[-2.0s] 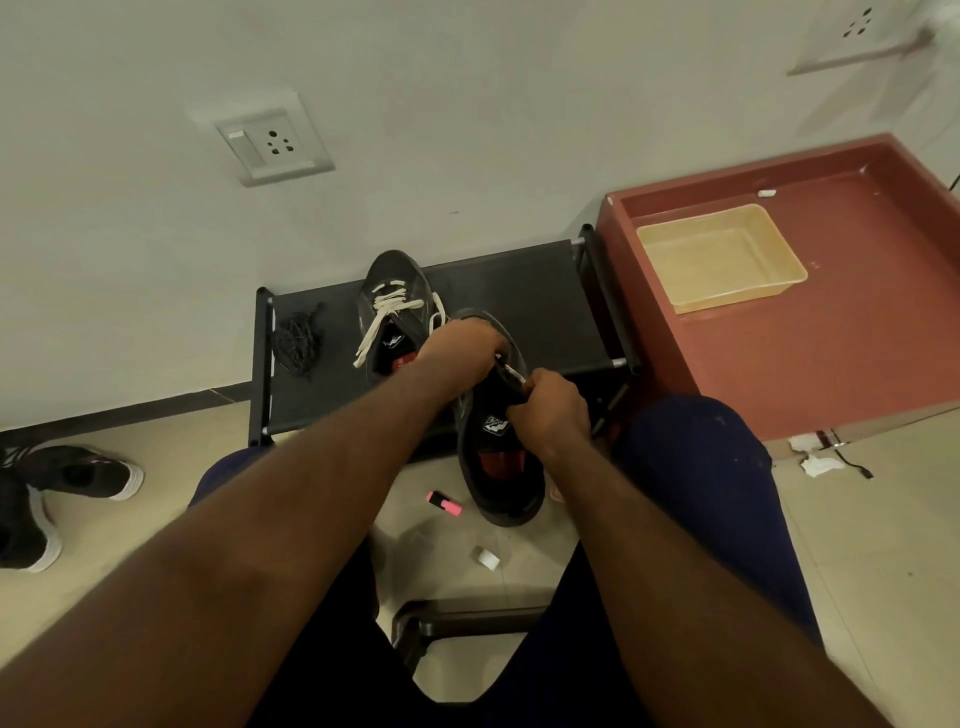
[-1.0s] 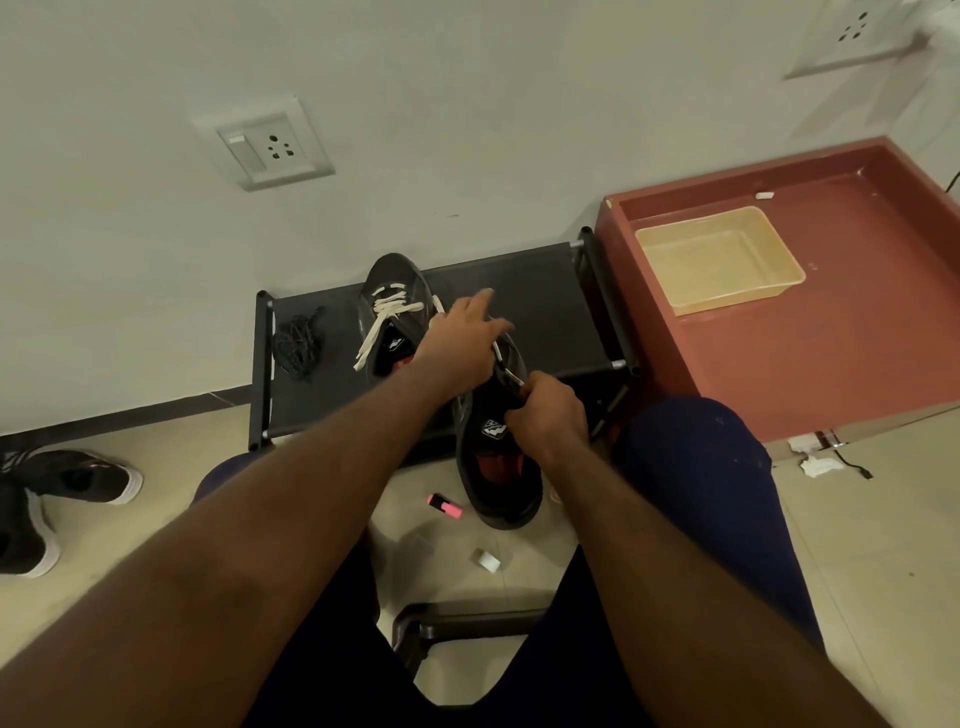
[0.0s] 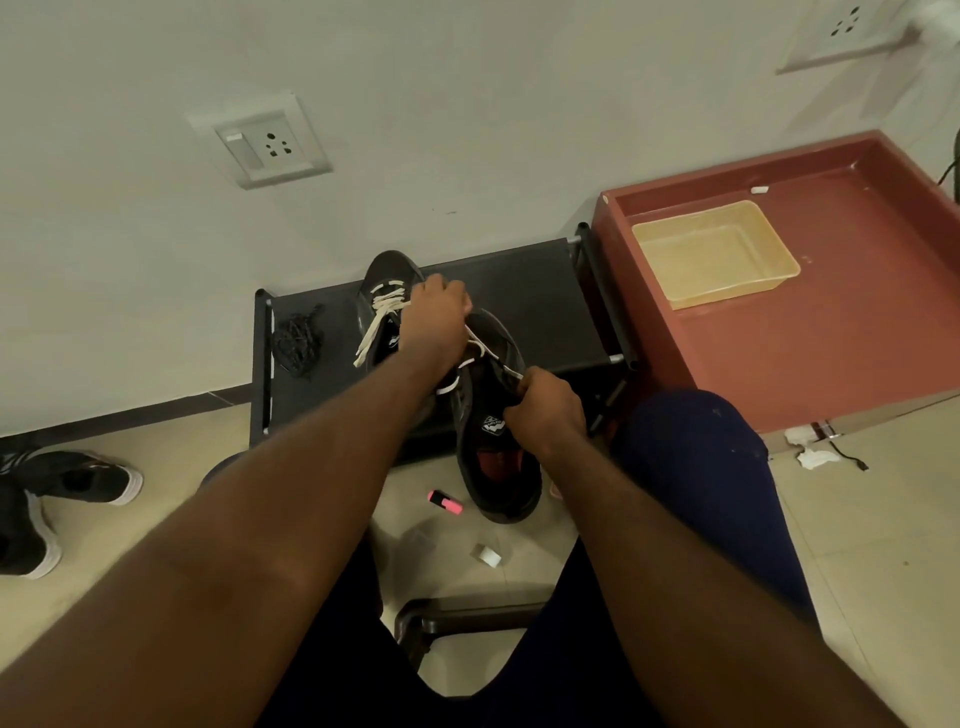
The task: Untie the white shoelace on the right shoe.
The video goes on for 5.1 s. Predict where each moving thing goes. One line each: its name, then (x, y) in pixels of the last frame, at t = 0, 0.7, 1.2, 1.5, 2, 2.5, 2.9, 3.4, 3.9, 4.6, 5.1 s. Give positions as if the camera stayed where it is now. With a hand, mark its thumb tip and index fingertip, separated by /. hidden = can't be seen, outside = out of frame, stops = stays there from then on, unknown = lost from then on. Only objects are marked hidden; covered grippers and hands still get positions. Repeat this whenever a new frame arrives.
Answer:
black sneaker: (494, 419) (494, 419) (493, 417) (495, 418) (492, 418) (487, 416) (495, 429) (497, 425) (493, 435) stops
white shoelace: (475, 347) (478, 349) (474, 331) (483, 340) (474, 330) (466, 326) (460, 339) (463, 344) (460, 350) (457, 351) (487, 361)
left hand: (456, 310)/(462, 301) (464, 312)/(480, 293) (419, 290)/(430, 275) (487, 347)/(504, 328) (421, 283)/(438, 269) (483, 430)/(452, 408) (465, 430)/(460, 408) (462, 432)/(454, 385) (461, 440)/(455, 390) stops
right hand: (515, 413)/(518, 399) (514, 408)/(518, 394) (514, 410)/(519, 396) (512, 407)/(517, 391) (515, 410)/(517, 393) (511, 407)/(516, 398) (481, 375)/(473, 359) (494, 352)/(493, 355) (469, 374)/(463, 368) (467, 384)/(455, 372) (540, 336)/(530, 330)

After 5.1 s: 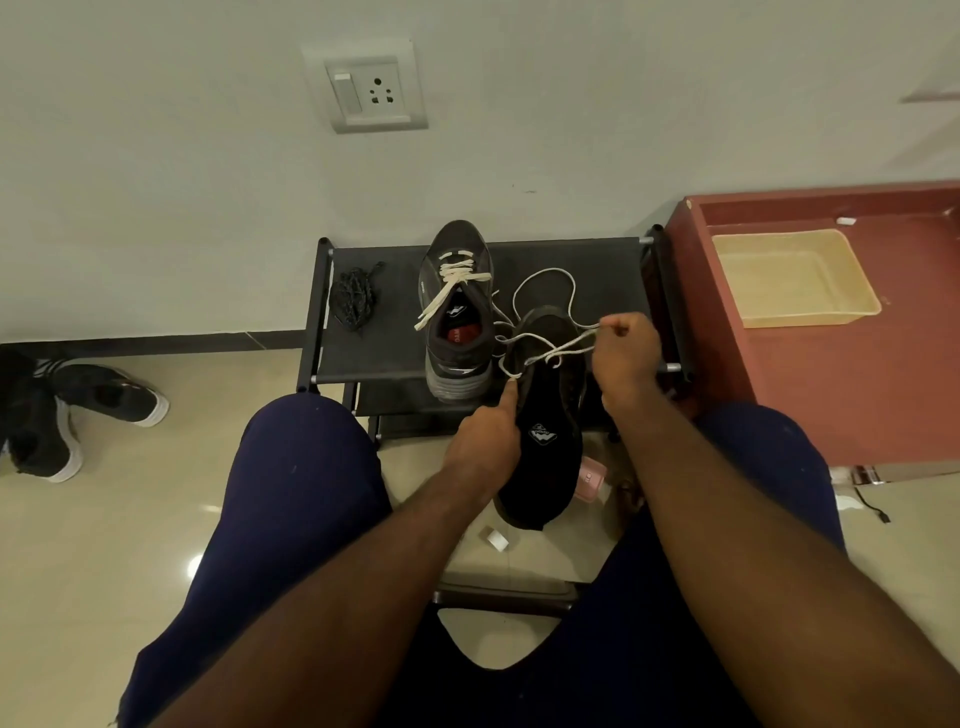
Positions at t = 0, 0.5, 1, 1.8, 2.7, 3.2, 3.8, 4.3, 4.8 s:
black sneaker: (543, 420) (540, 425) (541, 420) (540, 420) (541, 419) (542, 421) (543, 416) (549, 403) (565, 357)
white shoelace: (549, 345) (523, 334) (549, 350) (545, 346) (543, 343) (525, 323) (532, 315) (542, 310) (580, 271)
left hand: (507, 423)/(510, 371) (510, 423)/(512, 370) (507, 424)/(510, 371) (508, 423)/(510, 373) (510, 422)/(511, 370) (511, 431)/(510, 372) (514, 419)/(512, 371) (510, 402)/(512, 354) (525, 331)/(532, 317)
right hand: (608, 330)/(598, 322) (536, 360)/(523, 347) (621, 323)/(619, 312) (604, 313)/(600, 321) (593, 309)/(588, 304) (531, 299)/(527, 289) (612, 332)/(596, 303) (628, 294)/(621, 299) (714, 289)/(694, 279)

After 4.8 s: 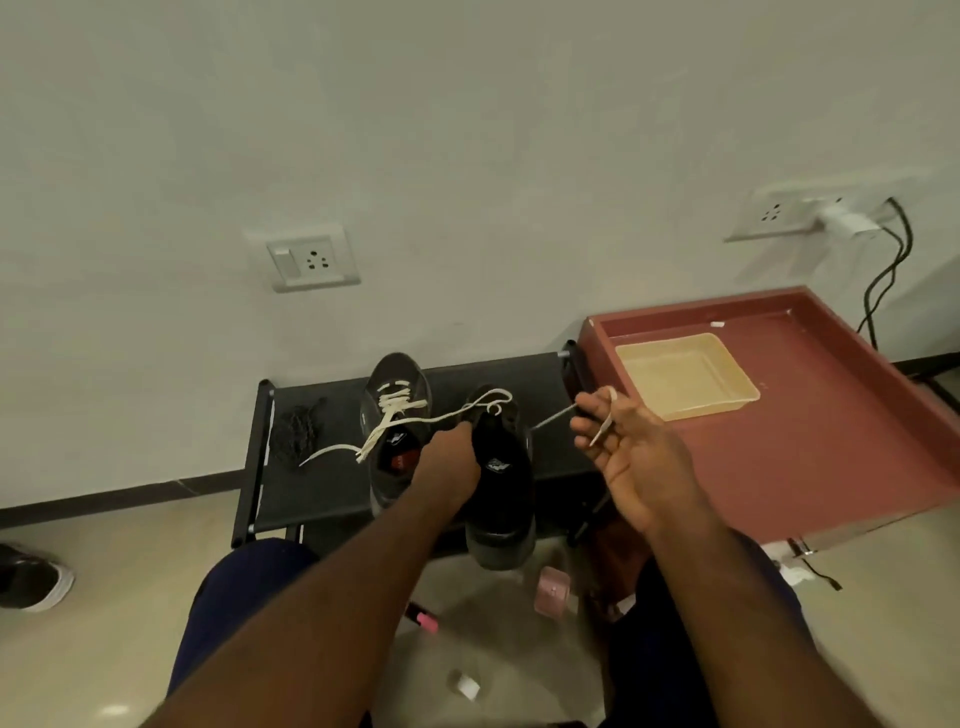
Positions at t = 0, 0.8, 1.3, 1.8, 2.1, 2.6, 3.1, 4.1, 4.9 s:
black sneaker: (499, 477) (499, 485) (521, 477) (521, 477) (521, 477) (521, 477) (521, 477) (495, 465) (503, 467)
white shoelace: (495, 405) (496, 396) (520, 411) (545, 395) (528, 398) (574, 405) (519, 390) (535, 404) (536, 427)
left hand: (463, 454)/(469, 439) (452, 456)/(457, 449) (578, 446)/(588, 424) (608, 428)/(611, 401) (613, 380)/(590, 363) (551, 395)/(563, 394) (542, 423)/(547, 449) (538, 478)/(521, 418) (536, 481)/(526, 430)
right hand: (613, 403)/(596, 396) (688, 290)/(684, 287) (608, 389)/(606, 414) (635, 337)/(606, 341) (665, 322)/(637, 320) (595, 408)/(579, 421) (550, 395)/(540, 412) (574, 371)/(556, 379) (536, 375)/(511, 408)

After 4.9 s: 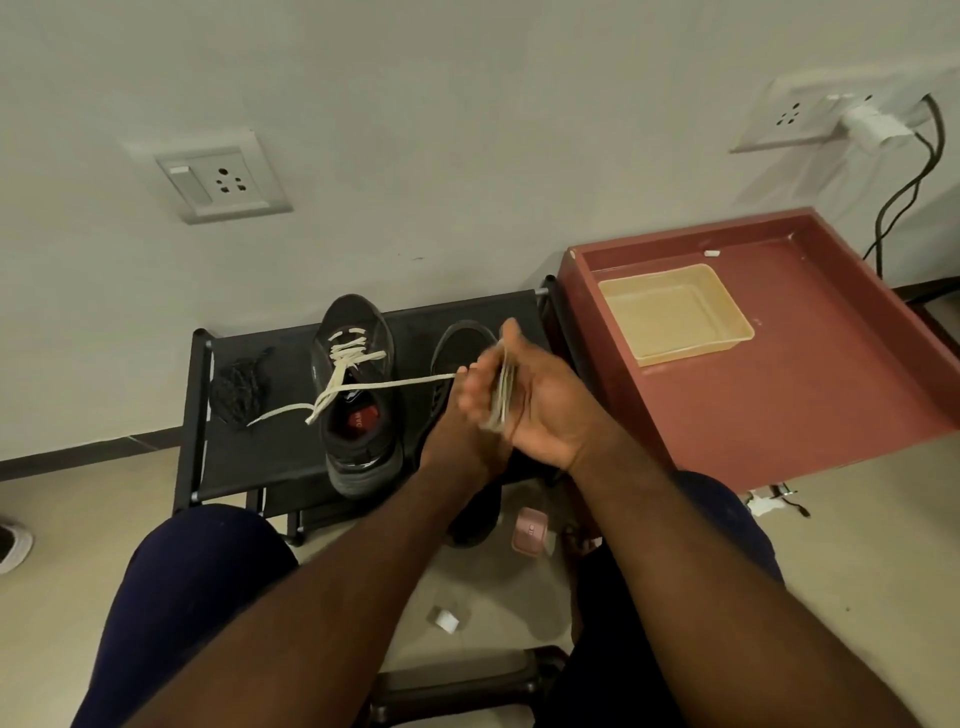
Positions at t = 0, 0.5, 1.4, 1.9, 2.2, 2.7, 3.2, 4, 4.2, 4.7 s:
black sneaker: (465, 432) (472, 433) (469, 434) (466, 431) (463, 423) (461, 416) (443, 380) (435, 368) stops
white shoelace: (499, 390) (537, 454) (530, 356) (531, 380) (515, 384) (516, 384) (509, 374) (489, 468) (495, 490) (495, 500)
left hand: (508, 436)/(497, 380) (512, 424)/(485, 372) (506, 435)/(485, 368) (502, 427)/(477, 381) (482, 391)/(477, 370) (453, 366)/(443, 343) (416, 363)/(417, 337) (482, 392)/(496, 439) (478, 412)/(485, 459) (470, 420)/(491, 453)
right hand: (502, 322)/(471, 363) (489, 390)/(515, 470) (528, 320)/(506, 319) (517, 383)/(521, 408) (494, 384)/(493, 412) (471, 399)/(497, 416) (484, 380)/(488, 395) (475, 397)/(500, 444) (462, 424)/(486, 469) (477, 442)/(472, 469)

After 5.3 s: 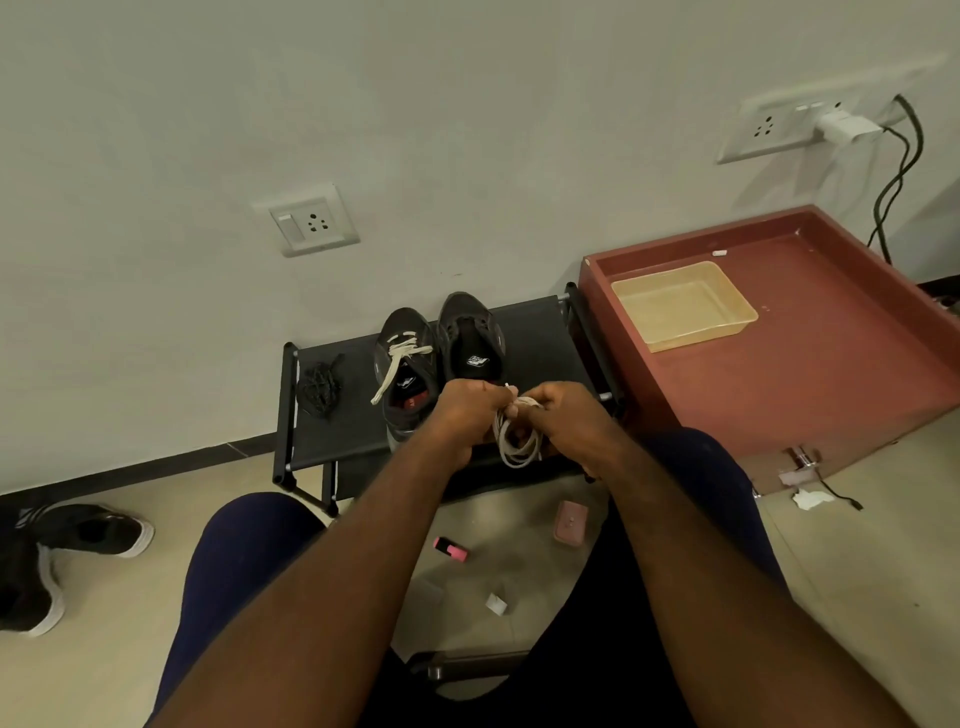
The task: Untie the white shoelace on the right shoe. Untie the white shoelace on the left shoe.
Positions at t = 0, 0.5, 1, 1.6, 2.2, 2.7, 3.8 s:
black sneaker: (473, 360) (473, 360) (473, 360) (473, 360) (473, 363) (492, 353) (480, 358)
black sneaker: (406, 380) (406, 380) (406, 380) (406, 380) (409, 382) (411, 384) (423, 431)
white shoelace: (518, 432) (545, 373) (541, 331) (549, 333) stops
left hand: (514, 392)/(518, 404) (509, 366)/(505, 357) (485, 348)/(491, 339) (396, 385)/(388, 377) (404, 396)/(390, 405) (405, 406)/(391, 407) (421, 477)/(392, 460)
right hand: (509, 406)/(514, 408) (547, 350)/(548, 346) (545, 315)/(557, 313) (481, 333)/(508, 338) (500, 356)/(508, 360) (519, 374)/(512, 364) (439, 458)/(446, 422)

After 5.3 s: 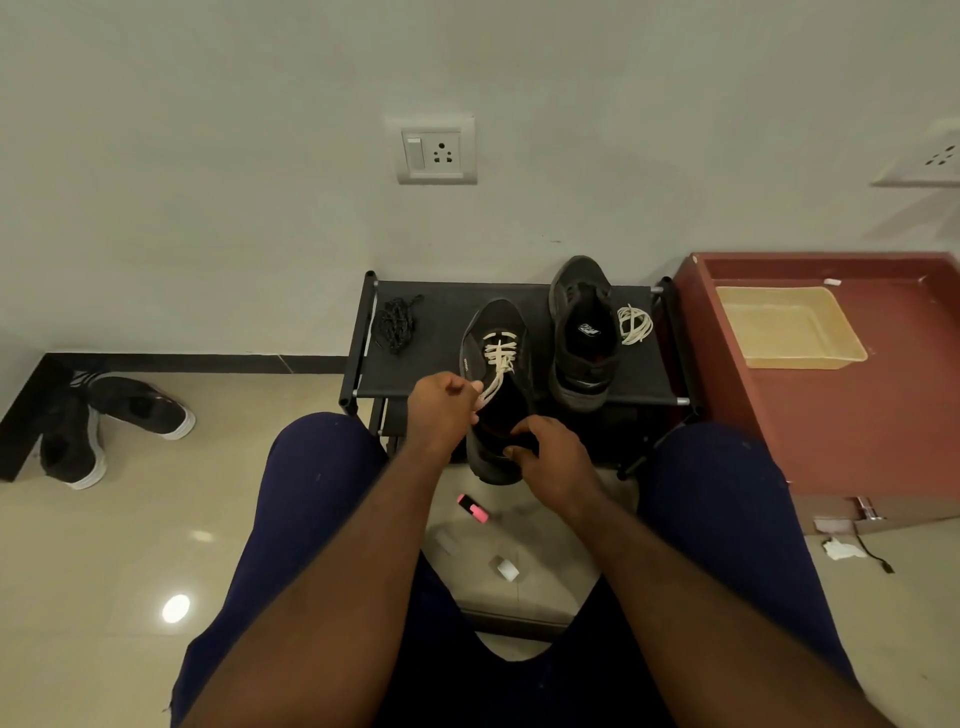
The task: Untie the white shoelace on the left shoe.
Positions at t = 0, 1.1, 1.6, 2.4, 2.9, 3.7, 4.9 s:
left hand: (476, 384)/(476, 397) (501, 376)/(502, 387) (480, 381)/(486, 391) (492, 424)/(472, 408) (490, 429)/(469, 388) (495, 430)/(467, 374) (476, 388)/(475, 384)
right hand: (513, 448)/(512, 431) (509, 449)/(510, 437) (511, 451)/(511, 435) (506, 430)/(510, 430) (504, 372)/(502, 373) (545, 259)/(554, 240) (525, 406)/(525, 393)

